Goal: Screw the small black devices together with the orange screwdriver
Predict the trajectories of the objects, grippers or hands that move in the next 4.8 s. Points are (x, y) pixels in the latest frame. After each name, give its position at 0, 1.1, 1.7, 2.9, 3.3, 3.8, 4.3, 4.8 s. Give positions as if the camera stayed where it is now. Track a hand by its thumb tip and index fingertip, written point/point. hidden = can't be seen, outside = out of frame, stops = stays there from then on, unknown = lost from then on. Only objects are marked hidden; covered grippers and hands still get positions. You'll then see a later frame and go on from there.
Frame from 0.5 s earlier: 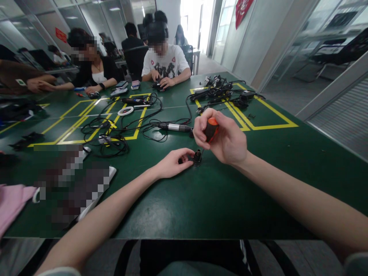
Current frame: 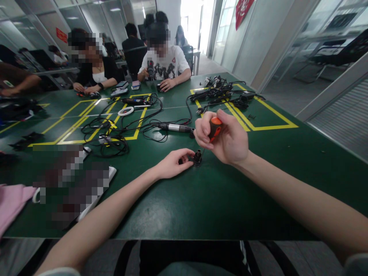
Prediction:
right hand: (217, 103)/(210, 131) (221, 100)/(210, 130) (220, 101)/(207, 125) (213, 107)/(207, 129) (213, 111)/(207, 125) (214, 108)/(207, 124) (217, 105)/(208, 124) (218, 102)/(209, 122)

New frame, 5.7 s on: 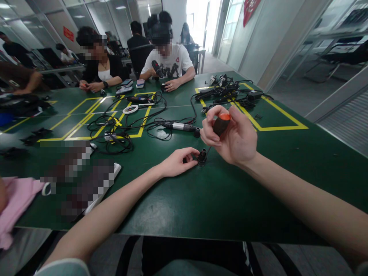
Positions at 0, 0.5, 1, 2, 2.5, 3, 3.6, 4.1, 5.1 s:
right hand: (230, 99)/(215, 123) (231, 97)/(215, 124) (228, 101)/(215, 124) (229, 97)/(214, 123) (232, 96)/(213, 125) (235, 94)/(215, 125) (230, 98)/(215, 121) (232, 96)/(214, 122) (230, 99)/(216, 122)

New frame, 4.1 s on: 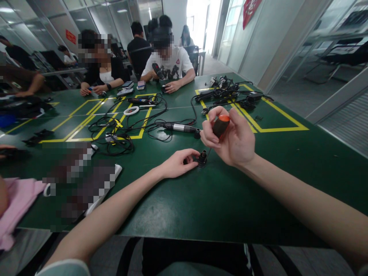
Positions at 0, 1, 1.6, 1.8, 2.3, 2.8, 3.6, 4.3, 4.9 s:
right hand: (232, 99)/(214, 124) (229, 102)/(216, 124) (225, 105)/(216, 124) (233, 95)/(216, 128) (230, 97)/(215, 130) (228, 100)/(217, 127) (232, 103)/(216, 126) (229, 101)/(217, 130) (233, 99)/(218, 132)

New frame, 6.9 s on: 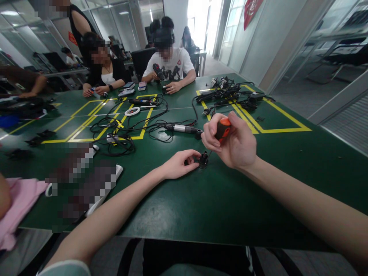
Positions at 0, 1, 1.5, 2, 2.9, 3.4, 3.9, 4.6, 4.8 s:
right hand: (237, 102)/(218, 132) (235, 103)/(216, 132) (237, 102)/(217, 135) (233, 101)/(217, 133) (228, 105)/(218, 129) (226, 106)/(218, 128) (230, 102)/(218, 129) (240, 96)/(221, 131) (232, 104)/(218, 126)

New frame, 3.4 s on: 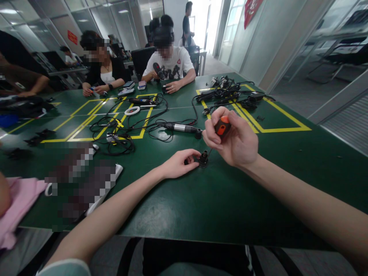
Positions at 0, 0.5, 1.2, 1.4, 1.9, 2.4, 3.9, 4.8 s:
orange and black screwdriver: (222, 128) (222, 128) (226, 129) (222, 128) (222, 128) (221, 128) (225, 129) (238, 128)
left hand: (199, 164)/(202, 158) (199, 164)/(202, 158) (199, 164)/(202, 158) (199, 164)/(202, 158) (199, 164)/(202, 158) (199, 164)/(202, 158) (200, 164)/(203, 159) (203, 172)/(206, 156)
right hand: (227, 105)/(218, 127) (230, 101)/(218, 128) (240, 95)/(221, 130) (232, 102)/(219, 125) (230, 102)/(219, 125) (229, 102)/(218, 128) (234, 101)/(220, 132) (244, 113)/(231, 133)

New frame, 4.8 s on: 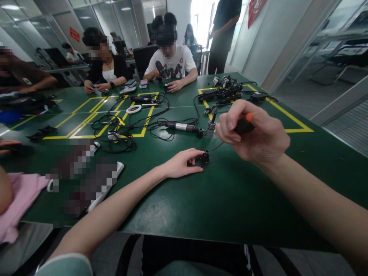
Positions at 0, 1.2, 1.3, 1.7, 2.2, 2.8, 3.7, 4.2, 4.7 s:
orange and black screwdriver: (241, 127) (205, 150) (205, 151) (204, 152) (200, 159) (200, 159) (210, 142) (218, 127) (209, 132)
small black device: (201, 159) (193, 157) (193, 157) (193, 156) (186, 159) (187, 158) (187, 152) (189, 154) (190, 154)
left hand: (203, 171)/(207, 156) (191, 157)/(198, 159) (191, 158)/(198, 159) (191, 157)/(196, 161) (187, 166)/(189, 160) (186, 164)/(186, 161) (195, 159)/(188, 150) (196, 163)/(192, 156) (195, 163)/(193, 156)
right hand: (248, 113)/(234, 132) (197, 159)/(196, 154) (198, 160)/(197, 154) (197, 160)/(196, 154) (192, 165)/(188, 158) (192, 164)/(189, 158) (199, 149)/(196, 151) (225, 115)/(211, 113) (212, 127)/(202, 121)

